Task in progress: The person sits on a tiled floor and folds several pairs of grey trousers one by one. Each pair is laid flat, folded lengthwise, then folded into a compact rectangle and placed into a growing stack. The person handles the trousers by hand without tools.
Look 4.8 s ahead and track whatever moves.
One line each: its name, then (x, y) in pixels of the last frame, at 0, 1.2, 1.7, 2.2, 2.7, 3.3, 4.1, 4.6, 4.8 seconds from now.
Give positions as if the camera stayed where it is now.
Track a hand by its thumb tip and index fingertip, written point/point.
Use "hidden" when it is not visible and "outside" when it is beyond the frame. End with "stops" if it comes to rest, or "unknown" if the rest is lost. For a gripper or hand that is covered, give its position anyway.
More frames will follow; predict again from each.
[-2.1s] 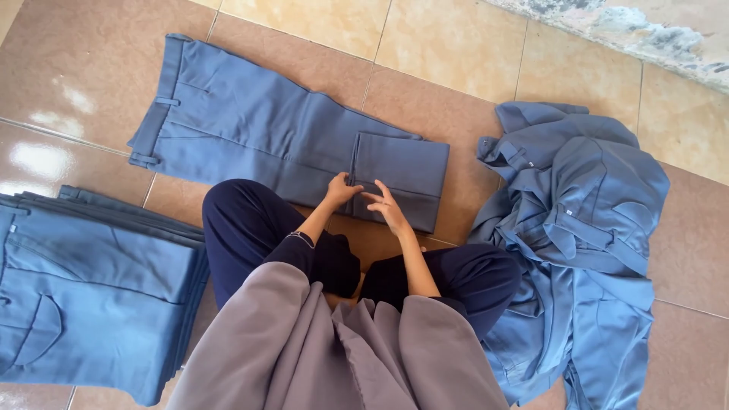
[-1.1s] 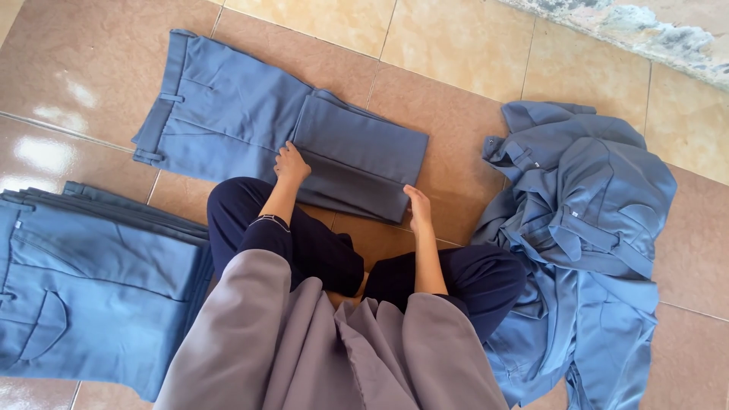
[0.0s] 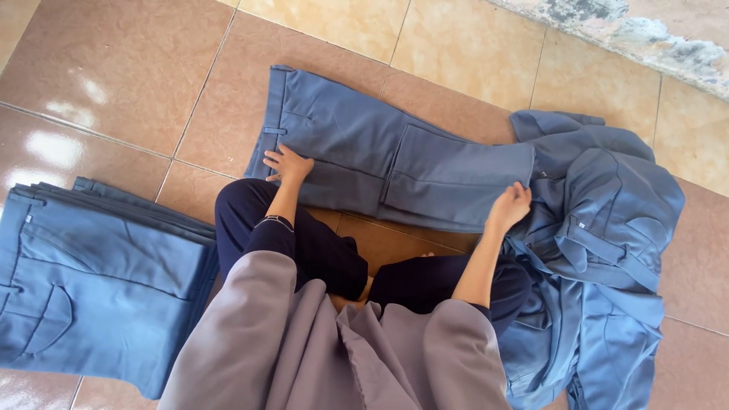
grey-blue trousers: (382, 157) (356, 146) (353, 146) (346, 139) (327, 137) (326, 135) (377, 153) (375, 147) (379, 146)
left hand: (310, 161)/(281, 146) (381, 195)/(381, 192) (386, 182)/(380, 184) (357, 163)/(353, 155) (257, 133)/(240, 110) (311, 158)/(274, 140) (324, 160)/(332, 141) (365, 227)/(381, 205) (362, 198)/(376, 188)
right hand: (511, 187)/(516, 183) (396, 206)/(410, 192) (389, 204)/(395, 181) (393, 201)/(405, 185) (370, 215)/(381, 187) (370, 205)/(371, 191) (366, 231)/(367, 230) (396, 216)/(402, 190) (388, 208)/(397, 198)

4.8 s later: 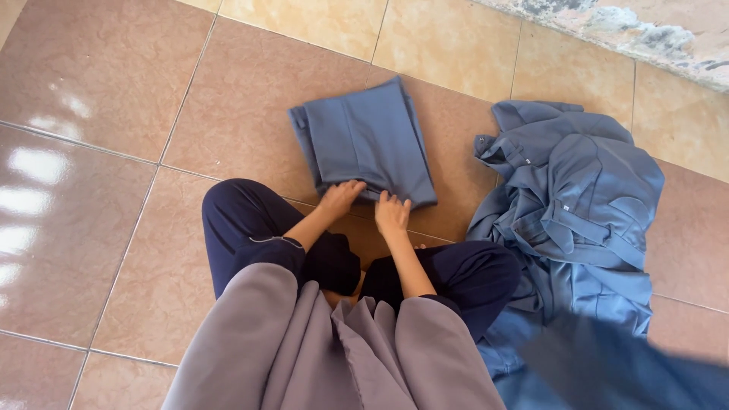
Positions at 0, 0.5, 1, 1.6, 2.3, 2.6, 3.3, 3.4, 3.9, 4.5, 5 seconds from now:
left hand: (350, 195)/(363, 185) (339, 174)/(359, 153) (351, 177)/(373, 153) (366, 168)/(388, 153) (381, 175)/(392, 152) (379, 171)/(383, 154) (328, 179)/(320, 159) (324, 174)/(317, 160) (326, 166)/(310, 159) (329, 172)/(316, 168) (334, 156)/(322, 147)
right hand: (377, 203)/(385, 193) (363, 200)/(378, 176) (358, 191)/(378, 169) (348, 173)/(385, 148) (362, 167)/(383, 149) (335, 188)/(367, 153) (360, 181)/(357, 178) (369, 180)/(368, 179) (400, 198)/(414, 193) (398, 187)/(414, 188) (398, 184)/(410, 181)

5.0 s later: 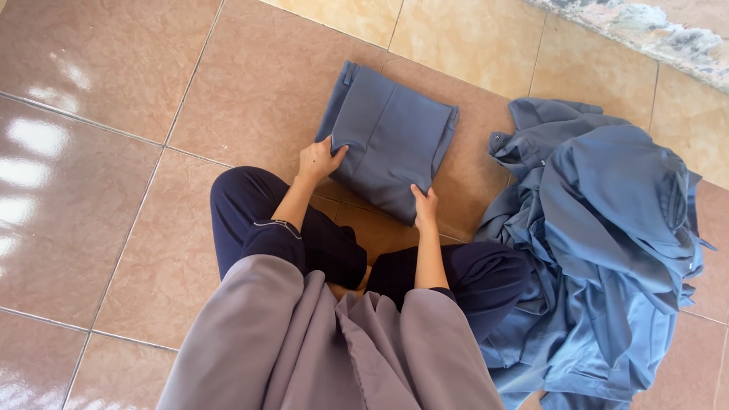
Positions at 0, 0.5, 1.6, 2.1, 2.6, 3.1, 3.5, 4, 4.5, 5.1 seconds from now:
grey-blue trousers: (387, 139) (385, 143) (388, 141) (386, 142) (460, 112) (404, 132) (403, 132) (406, 132) (403, 133) (389, 140)
left hand: (344, 150)/(332, 140) (329, 165)/(314, 159) (331, 165)/(322, 155) (366, 218)/(375, 170) (427, 199)/(428, 187) (369, 178)/(370, 166) (367, 184)/(365, 161) (359, 179)/(351, 155) (343, 163)/(336, 156) (329, 155)/(326, 144)
right hand: (409, 182)/(421, 179) (400, 204)/(413, 205) (426, 197)/(430, 197) (408, 187)/(432, 176) (401, 143)/(411, 125) (367, 181)/(378, 165) (350, 184)/(373, 167) (396, 199)/(401, 183) (444, 191)/(444, 194) (419, 188)/(435, 182)

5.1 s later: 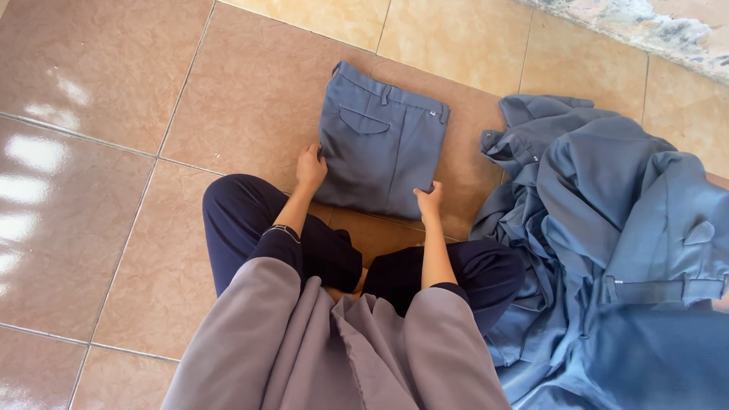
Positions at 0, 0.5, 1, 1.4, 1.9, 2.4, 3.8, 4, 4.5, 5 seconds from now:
grey-blue trousers: (380, 142) (378, 144) (380, 144) (379, 143) (381, 145) (376, 161) (269, 127) (174, 144) outside (115, 275)
left hand: (322, 159)/(318, 149) (337, 177)/(322, 170) (342, 169)/(324, 169) (337, 171)/(322, 171) (334, 165)/(314, 162) (332, 176)/(319, 169) (184, 122)/(192, 139) (69, 161)/(86, 178) outside (136, 331)/(116, 344)
right hand: (413, 188)/(429, 183) (409, 187)/(426, 191) (408, 190)/(434, 188) (409, 184)/(425, 183) (415, 185)/(429, 192) (402, 201)/(426, 199) (346, 113)/(363, 106) (257, 109)/(281, 97) (37, 191)/(50, 183) (202, 212)/(194, 208)

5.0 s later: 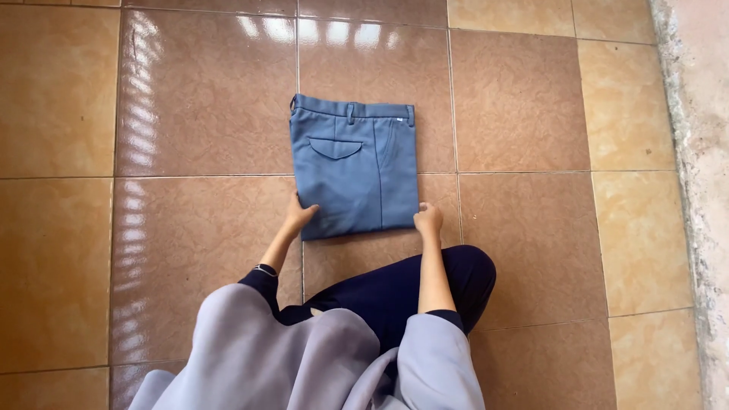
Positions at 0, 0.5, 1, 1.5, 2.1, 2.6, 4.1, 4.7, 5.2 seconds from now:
grey-blue trousers: (355, 169) (357, 162) (359, 167) (363, 185) (363, 184) (377, 187) stops
left hand: (319, 204)/(300, 188) (337, 213)/(336, 199) (314, 189)/(295, 173) (319, 206)/(303, 187) (345, 191)/(329, 157) (356, 186)/(336, 159) unknown
right hand: (421, 213)/(420, 203) (430, 227)/(426, 226) (407, 214)/(420, 203) (415, 234)/(431, 212) (391, 221)/(407, 194) (395, 214)/(410, 187) outside outside outside

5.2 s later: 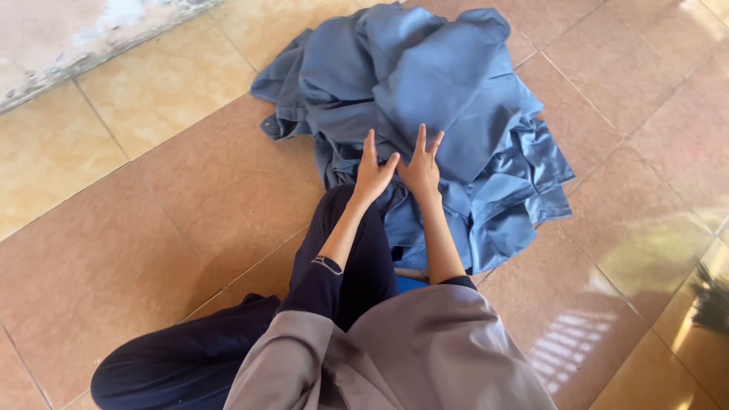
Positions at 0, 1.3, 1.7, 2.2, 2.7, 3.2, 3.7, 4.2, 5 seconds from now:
grey-blue trousers: (444, 93) (400, 151) (393, 155) (297, 129) (168, 196) (195, 244) (202, 245) (196, 247) (191, 253)
left hand: (399, 154)/(372, 128) (343, 157)/(348, 158) (325, 160)/(336, 160) (207, 172)/(221, 169) (95, 262)/(69, 285) (231, 258)/(204, 252) (269, 272)/(243, 243) (176, 273)/(190, 272) (209, 280)/(206, 277)
right hand: (396, 160)/(423, 126) (398, 208)/(437, 151) (425, 173)/(429, 141) (326, 154)/(300, 122) (195, 223)/(149, 207) (243, 276)/(224, 247) (260, 218)/(287, 198) (246, 219)/(248, 207) (223, 262)/(195, 241)

